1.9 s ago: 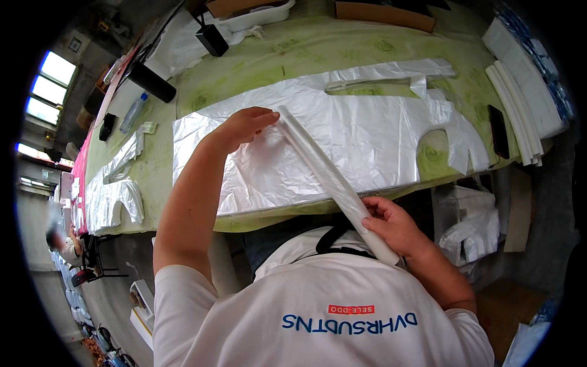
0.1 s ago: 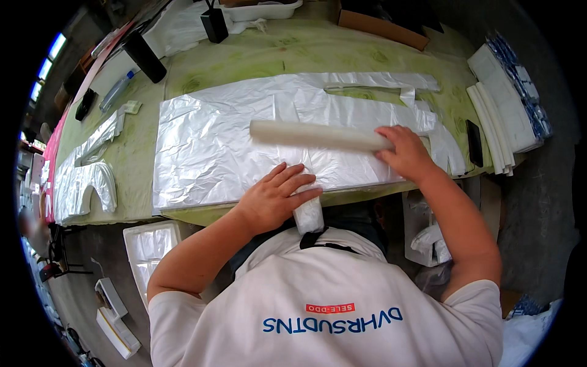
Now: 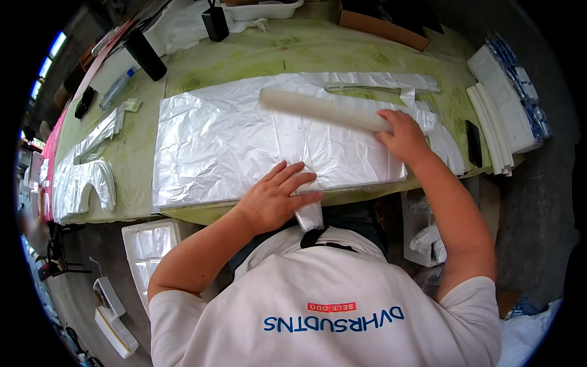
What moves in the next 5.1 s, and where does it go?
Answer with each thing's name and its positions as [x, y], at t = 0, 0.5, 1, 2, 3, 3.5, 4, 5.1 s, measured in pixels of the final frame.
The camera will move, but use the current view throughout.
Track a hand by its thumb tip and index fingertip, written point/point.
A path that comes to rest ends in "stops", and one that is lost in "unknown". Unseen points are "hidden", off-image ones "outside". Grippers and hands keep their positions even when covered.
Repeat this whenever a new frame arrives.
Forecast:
long white plastic tube: [328, 111] [345, 102] stops
thin white plastic apron: [299, 168] [294, 168] [285, 151] [297, 175] [298, 160] [290, 164] [289, 222] [287, 224]
left hand: [293, 206]/[321, 195] [298, 204]/[304, 177] [289, 185]/[282, 138] [284, 194]/[296, 163] [300, 187]/[300, 155] [290, 217]/[287, 205] [287, 222]/[290, 210] [278, 230]/[270, 218]
right hand: [381, 137]/[382, 115] [315, 193]/[310, 179] [303, 169]/[306, 167] [319, 188]/[308, 176] [306, 164]/[313, 157] [303, 174]/[298, 152] [301, 209]/[298, 191] [301, 208]/[301, 193]

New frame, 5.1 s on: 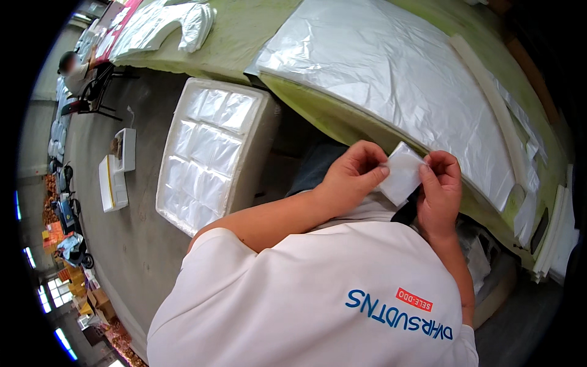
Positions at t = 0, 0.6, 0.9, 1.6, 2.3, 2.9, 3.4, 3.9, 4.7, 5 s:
long white plastic tube: [498, 106] [498, 106] [498, 106] [498, 106] [498, 106] [498, 106] [498, 106] [498, 106] [475, 149] [475, 148]
thin white plastic apron: [402, 173] [394, 176] [387, 181] [176, 204] [183, 183] [183, 183] [188, 201] [181, 189] hidden hidden
thin white plastic apron: [404, 78] [404, 78] [404, 78] [404, 78] [404, 78] [404, 78] [404, 78] [404, 78] [404, 78] [422, 104]
left hand: [385, 173]/[384, 156] [383, 171]/[392, 162] [373, 172]/[385, 162] [176, 203]/[179, 195] [184, 176]/[183, 170] [174, 163]/[172, 154] [195, 203]/[192, 192] [188, 185]/[183, 176] [474, 178]/[485, 167] [485, 192]/[491, 181]
right hand: [422, 168]/[431, 154] [415, 167]/[422, 156] [410, 171]/[416, 158] [402, 173]/[402, 161] [487, 169]/[496, 161] [508, 180]/[517, 165] [510, 174]/[517, 161] [503, 188]/[514, 170] [453, 210]/[465, 192] [462, 218]/[467, 209]

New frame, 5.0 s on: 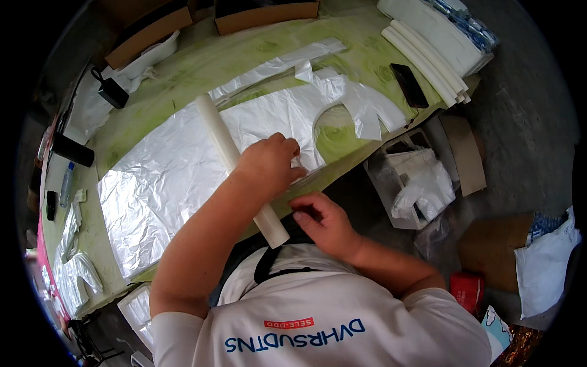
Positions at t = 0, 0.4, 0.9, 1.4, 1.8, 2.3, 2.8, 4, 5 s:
long white plastic tube: [239, 172] [239, 172] [239, 172] [239, 172] [239, 172] [239, 172] [222, 178] [191, 196] [189, 197]
thin white plastic apron: [216, 170] [221, 165] [219, 165] [224, 162] [232, 157] [211, 168] [197, 170] [195, 169] [189, 171]
left hand: [296, 169]/[293, 153] [282, 152]/[281, 148] [275, 146]/[273, 141] [280, 146]/[275, 132] [301, 81]/[292, 72] [144, 175]/[138, 165] [215, 184]/[204, 161] [203, 201]/[200, 179] [201, 199]/[198, 178]
right hand: [299, 216]/[295, 205] [321, 194]/[318, 182] [307, 168]/[305, 157] [316, 102]/[320, 74] [314, 105]/[312, 82] [350, 86]/[362, 72] [278, 177]/[271, 161] [233, 89]/[240, 82] [221, 130]/[214, 111]

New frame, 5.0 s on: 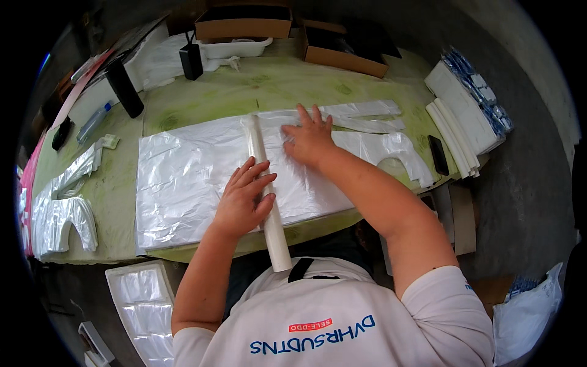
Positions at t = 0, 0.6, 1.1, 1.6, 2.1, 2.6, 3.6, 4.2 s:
long white plastic tube: [265, 191] [267, 190] [268, 191] [267, 190] [266, 191] [265, 194] [198, 198] [153, 206]
thin white plastic apron: [243, 170] [239, 172] [234, 173] [233, 172] [232, 173] [217, 174] [182, 182] [149, 187]
left hand: [269, 197]/[273, 178] [272, 195]/[275, 175] [271, 196]/[274, 176] [268, 196]/[273, 176] [266, 196]/[271, 177] [249, 202]/[251, 190] [196, 206]/[191, 181] [160, 206]/[141, 185]
right hand: [293, 145]/[290, 126] [298, 141]/[299, 124] [274, 169]/[271, 146] [295, 152]/[299, 127] [296, 141]/[311, 126] [250, 216]/[239, 203] [268, 279]/[260, 274] [271, 275]/[265, 271]

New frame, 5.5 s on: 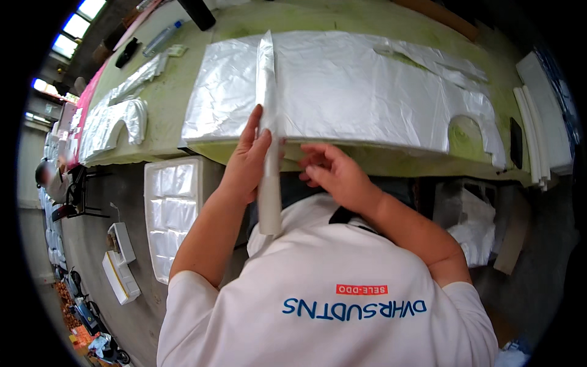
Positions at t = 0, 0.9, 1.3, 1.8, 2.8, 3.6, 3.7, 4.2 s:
long white plastic tube: [268, 136] [303, 131] [348, 136] [354, 144] [401, 229] [354, 104] [356, 85] [374, 65]
thin white plastic apron: [267, 106] [299, 108] [336, 116] [340, 120] [325, 107] [324, 122] stops
left hand: [265, 130]/[256, 108] [313, 162]/[287, 138] [341, 129]/[346, 103] [310, 64]/[300, 68] [297, 51]/[287, 47] [318, 161]/[347, 151] [319, 162]/[349, 156] [323, 152]/[339, 121]
right hand: [309, 170]/[303, 151] [316, 147]/[316, 144] [364, 164]/[364, 151] [372, 172]/[372, 158] [423, 288]/[424, 262] [415, 133]/[411, 107] [413, 115]/[410, 91] [344, 150]/[335, 128]

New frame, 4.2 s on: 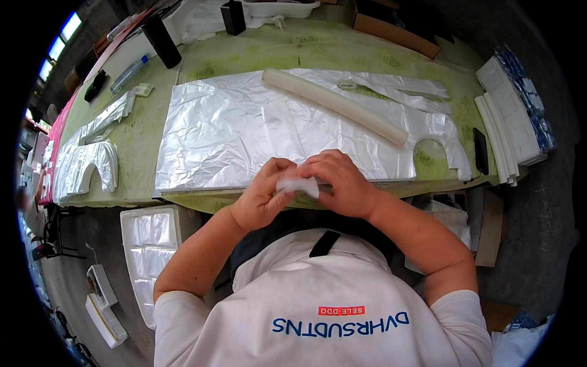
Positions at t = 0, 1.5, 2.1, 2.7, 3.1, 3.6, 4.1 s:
thin white plastic apron: [293, 170] [298, 156] [295, 153] [289, 144] [297, 213] [298, 211] [276, 197]
left hand: [295, 198]/[308, 166] [282, 170]/[280, 133] [298, 170]/[293, 133] [298, 208]/[292, 189] [288, 200]/[295, 193] [288, 216]/[286, 206] [269, 207]/[262, 197]
right hand: [314, 191]/[304, 172] [313, 170]/[316, 163] [303, 150]/[313, 150] [303, 153]/[302, 132] [308, 211]/[307, 185] [311, 200]/[311, 185] [294, 207]/[293, 182]

